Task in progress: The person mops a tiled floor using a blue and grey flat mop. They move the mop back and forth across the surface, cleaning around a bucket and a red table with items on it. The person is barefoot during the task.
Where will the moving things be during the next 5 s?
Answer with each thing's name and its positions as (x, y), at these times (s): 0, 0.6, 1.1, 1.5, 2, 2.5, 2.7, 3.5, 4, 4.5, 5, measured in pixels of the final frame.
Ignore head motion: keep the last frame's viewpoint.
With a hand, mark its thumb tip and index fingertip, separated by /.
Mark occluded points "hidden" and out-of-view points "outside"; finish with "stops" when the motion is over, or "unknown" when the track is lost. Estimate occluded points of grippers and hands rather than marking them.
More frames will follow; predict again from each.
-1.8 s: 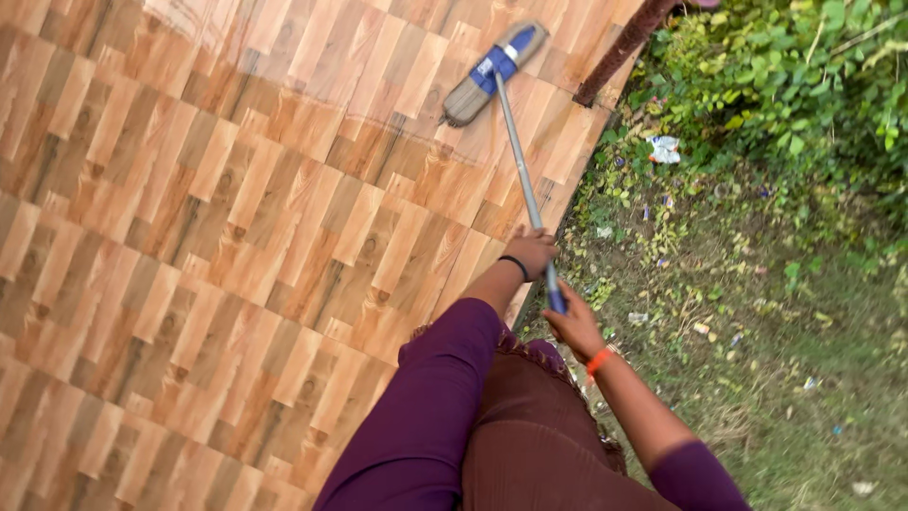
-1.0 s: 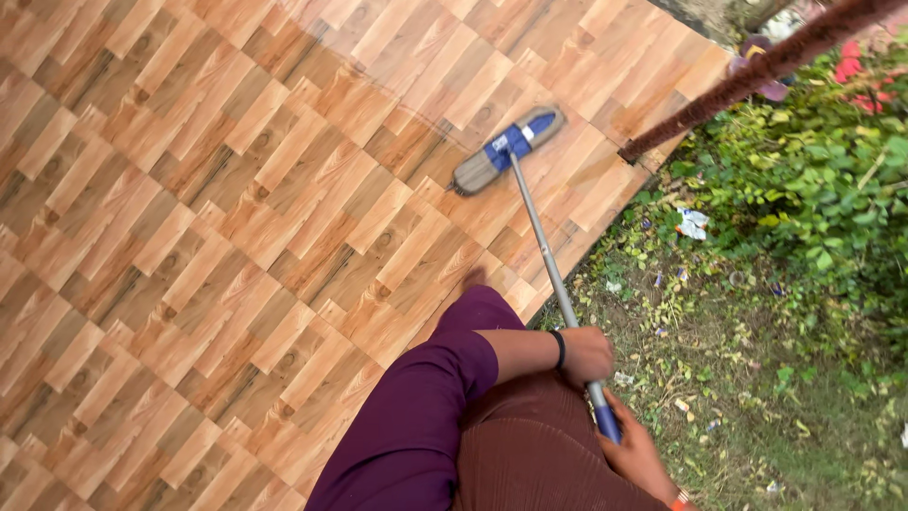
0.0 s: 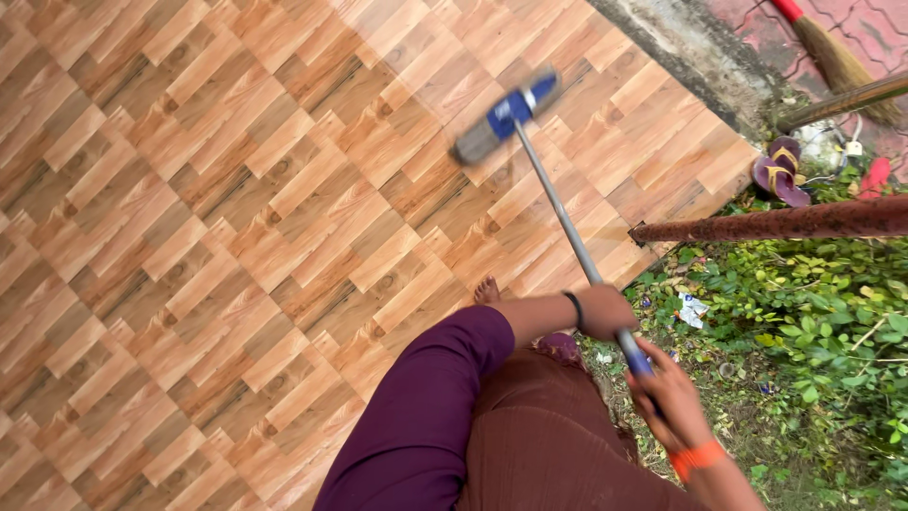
blue and grey flat mop: (512, 119) (593, 195) (625, 41) (582, 11) (481, 8) outside outside outside outside outside outside
left hand: (619, 346)/(618, 337) (684, 479)/(699, 473) (650, 266)/(648, 259) (635, 217)/(632, 207) (613, 178)/(606, 169) (515, 25)/(506, 1) outside outside (516, 30)/(499, 40) (612, 55)/(586, 55) outside
right hand: (635, 382)/(637, 341) (676, 442)/(685, 406) (661, 295)/(670, 256) (649, 232)/(652, 193) (631, 185)/(620, 150) (521, 28)/(509, 8) outside outside (473, 25)/(469, 22) (529, 81)/(520, 83) (525, 55)/(511, 63)

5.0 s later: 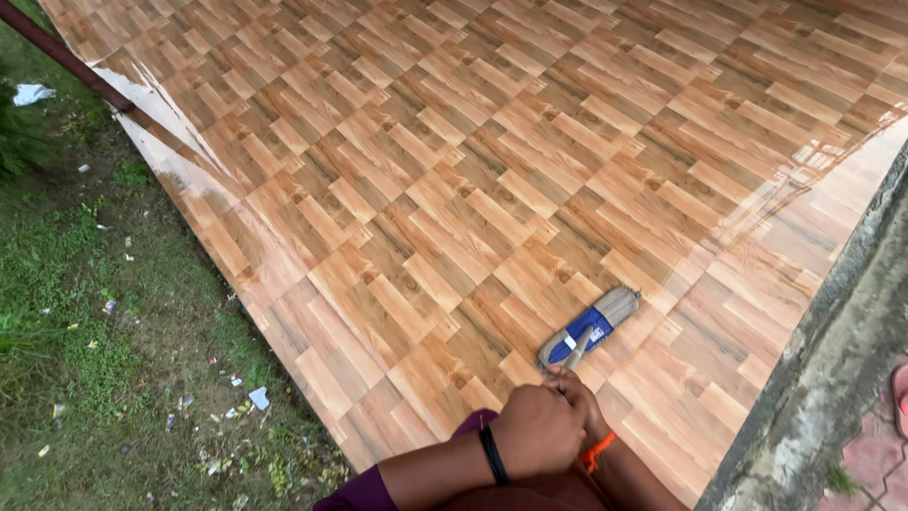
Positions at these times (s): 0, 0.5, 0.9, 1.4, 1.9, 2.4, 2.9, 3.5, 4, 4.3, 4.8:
blue and grey flat mop: (589, 331) (671, 217) (706, 169) (675, 211) (583, 304) (584, 286) (680, 187) (711, 166) (650, 277) (629, 299) (688, 182)
left hand: (581, 435)/(566, 403) (668, 302)/(662, 287) (654, 332)/(647, 296) (584, 314)/(584, 296) (500, 366)/(498, 363) (499, 381)/(496, 374) (613, 306)/(607, 284) (658, 301)/(651, 300) (658, 377)/(650, 373) (661, 392)/(654, 389) (695, 309)/(685, 299)
right hand: (552, 381)/(548, 371) (632, 287)/(631, 278) (646, 283)/(662, 273) (603, 295)/(603, 286) (515, 330)/(504, 335) (508, 341)/(506, 336) (606, 269)/(598, 265) (638, 267)/(647, 257) (630, 344)/(623, 354) (627, 369)/(612, 373) (664, 284)/(659, 287)

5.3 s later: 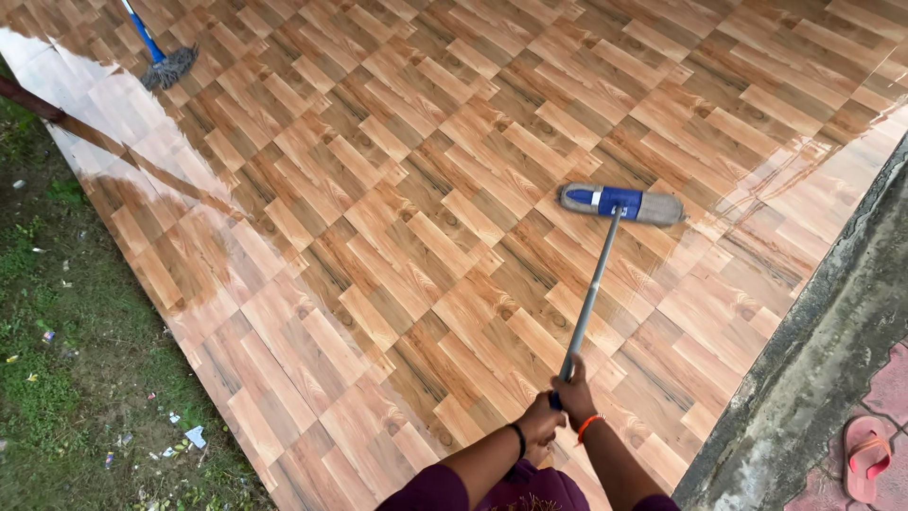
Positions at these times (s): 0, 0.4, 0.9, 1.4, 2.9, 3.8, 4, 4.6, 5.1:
blue and grey flat mop: (619, 207) (573, 297) (470, 449) (584, 291) (468, 426) (728, 181) (764, 147) (736, 202) (685, 335)
left hand: (567, 422)/(568, 404) (500, 499)/(478, 475) outside (491, 494)/(489, 453) outside (637, 335)/(634, 315) (654, 314)/(648, 298) (608, 377)/(604, 364) (619, 469)/(606, 461)
right hand: (549, 374)/(569, 348) (478, 443)/(482, 443) outside (493, 428)/(491, 435) (386, 487)/(379, 482) (621, 301)/(617, 296) (651, 283)/(654, 273) (625, 352)/(624, 340) (607, 434)/(589, 429)

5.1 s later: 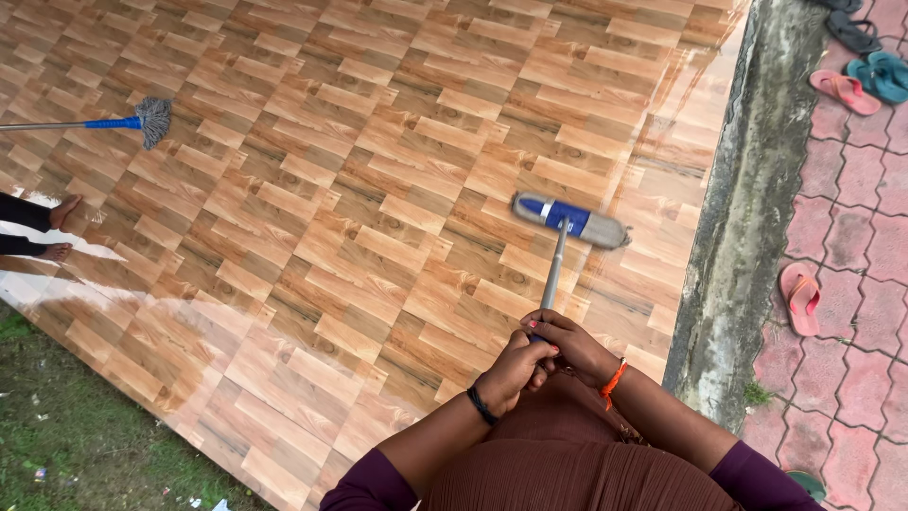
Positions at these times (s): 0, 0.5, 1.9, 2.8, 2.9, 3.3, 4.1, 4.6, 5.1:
blue and grey flat mop: (567, 221) (568, 194) (614, 26) (594, 35) (605, 10) outside outside outside outside
left hand: (550, 346)/(543, 346) (573, 309)/(562, 305) (613, 172)/(602, 181) (593, 143)/(581, 145) (601, 118)/(589, 123) (642, 47)/(623, 49) (612, 42)/(590, 45) (586, 18)/(575, 11) outside
right hand: (534, 323)/(523, 326) (556, 290)/(546, 293) (594, 152)/(587, 155) (579, 136)/(569, 138) (588, 116)/(579, 119) (622, 37)/(617, 35) (594, 51)/(589, 57) (573, 56)/(567, 63) (617, 11)/(611, 19)

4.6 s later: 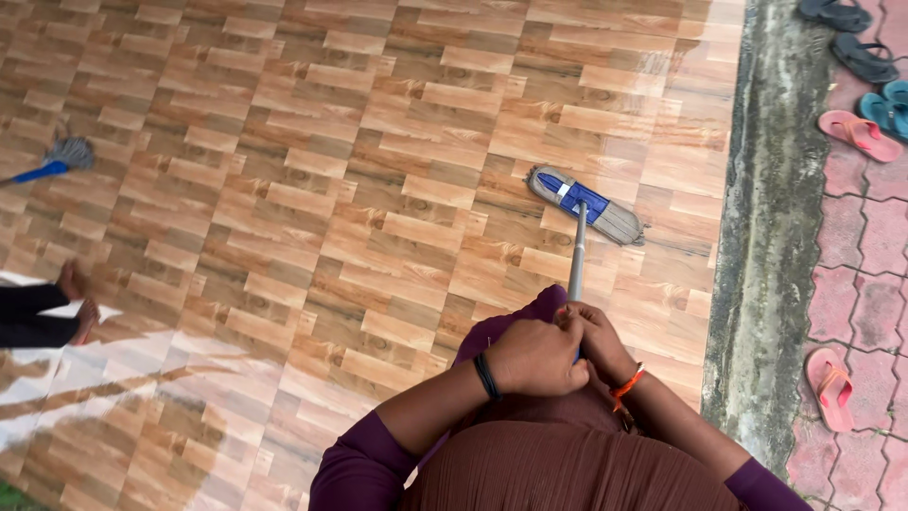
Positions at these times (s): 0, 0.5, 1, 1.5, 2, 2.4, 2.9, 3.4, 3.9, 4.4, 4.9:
blue and grey flat mop: (583, 206) (635, 70) outside outside outside outside outside outside outside outside outside
left hand: (584, 364)/(565, 313) (635, 230)/(621, 204) (646, 100)/(634, 84) (620, 102)/(607, 88) (585, 60)/(581, 51) (608, 30)/(606, 29) outside outside outside outside outside
right hand: (565, 311)/(559, 318) (608, 212)/(602, 222) (629, 82)/(623, 88) (597, 102)/(592, 105) (581, 74)/(565, 75) (594, 54)/(583, 57) outside outside outside outside outside

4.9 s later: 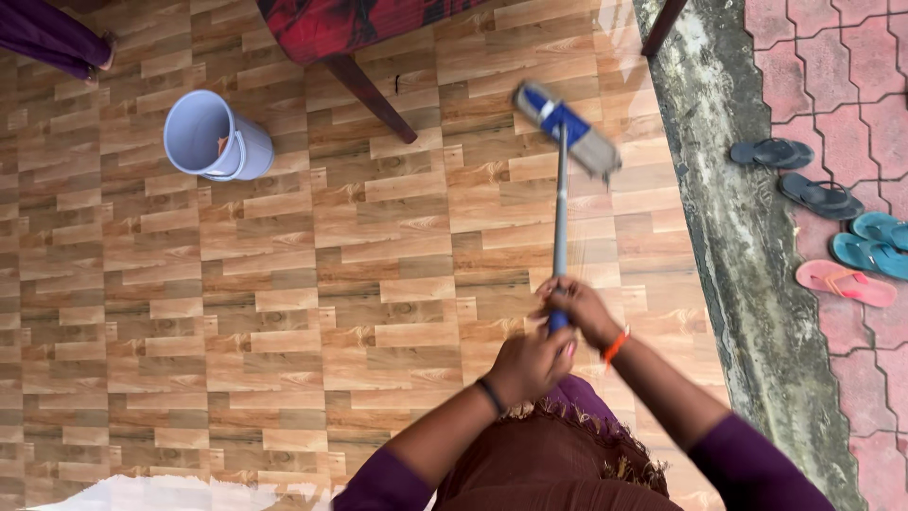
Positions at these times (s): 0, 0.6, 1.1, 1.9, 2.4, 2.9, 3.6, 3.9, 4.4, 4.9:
blue and grey flat mop: (565, 129) (538, 85) (397, 243) outside outside outside outside outside (529, 18) outside
left hand: (568, 351)/(568, 344) (498, 335)/(500, 323) (362, 384)/(372, 374) (451, 134)/(454, 135) (512, 75)/(509, 71) (412, 165)/(414, 169) (392, 100)/(396, 109) (475, 68)/(476, 68) (459, 98)/(473, 86) (295, 125)/(306, 120)
right hand: (549, 299)/(545, 292) (486, 290)/(490, 279) (385, 324)/(380, 326) (461, 131)/(466, 121) (509, 67)/(518, 56) (425, 165)/(427, 156) (410, 107)/(410, 99) (475, 62)/(477, 54) (510, 76)/(512, 71) (376, 139)/(377, 133)

